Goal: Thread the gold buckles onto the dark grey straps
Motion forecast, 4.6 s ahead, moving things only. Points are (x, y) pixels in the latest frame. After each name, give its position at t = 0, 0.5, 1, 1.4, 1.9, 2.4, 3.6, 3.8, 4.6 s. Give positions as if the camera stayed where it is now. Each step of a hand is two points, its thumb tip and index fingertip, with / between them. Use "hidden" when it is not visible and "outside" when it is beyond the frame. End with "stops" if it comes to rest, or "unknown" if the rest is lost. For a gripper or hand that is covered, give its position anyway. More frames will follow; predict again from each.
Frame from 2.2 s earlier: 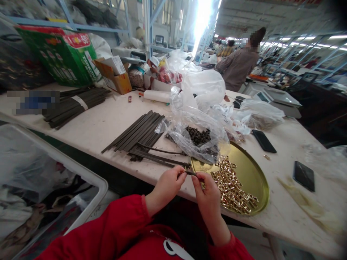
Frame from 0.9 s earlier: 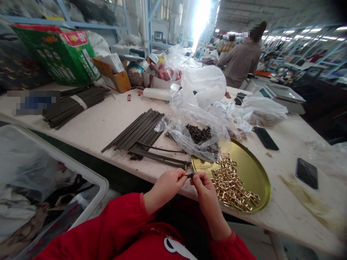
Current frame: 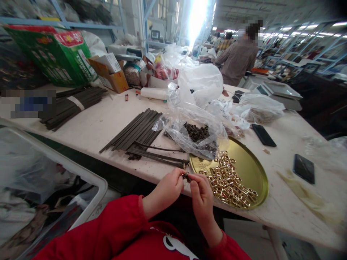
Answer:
dark grey strap with gold buckle: (186, 176) (186, 186) (190, 184) (192, 185) (188, 192) (186, 194) (181, 201) (181, 201) (181, 209)
left hand: (181, 178)/(187, 177) (185, 185)/(191, 176) (187, 182)/(189, 175) (190, 189)/(187, 185) (186, 198)/(188, 193) (180, 200)/(183, 191) (179, 197)/(179, 199) (181, 202)/(181, 200) (178, 211)/(181, 205)
right hand: (192, 181)/(187, 178) (190, 187)/(182, 178) (193, 187)/(191, 179) (192, 189)/(194, 179) (188, 195)/(187, 189) (190, 193)/(187, 188) (186, 199)/(186, 200) (187, 198)/(187, 200) (185, 209)/(185, 208)

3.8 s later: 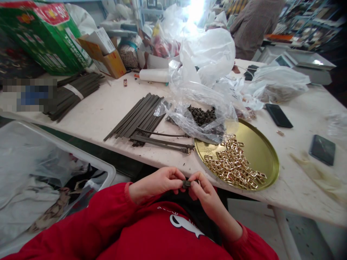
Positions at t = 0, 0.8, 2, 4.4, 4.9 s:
dark grey strap with gold buckle: (186, 184) (186, 191) (188, 190) hidden hidden
left hand: (186, 185)/(185, 183) (182, 194)/(186, 188) (181, 190)/(180, 196) unknown
right hand: (191, 181)/(192, 183) (190, 191)/(190, 190) (188, 194)/(185, 191) unknown

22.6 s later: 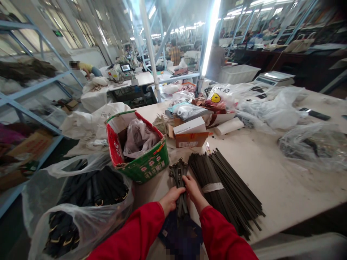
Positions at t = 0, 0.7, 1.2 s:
bundle of dark grey buckled straps: (180, 186) (182, 209) (184, 211)
single dark grey strap: hidden (199, 169) (200, 187)
left hand: (186, 188)/(187, 189) (185, 194)/(187, 196) (187, 199)/(191, 199)

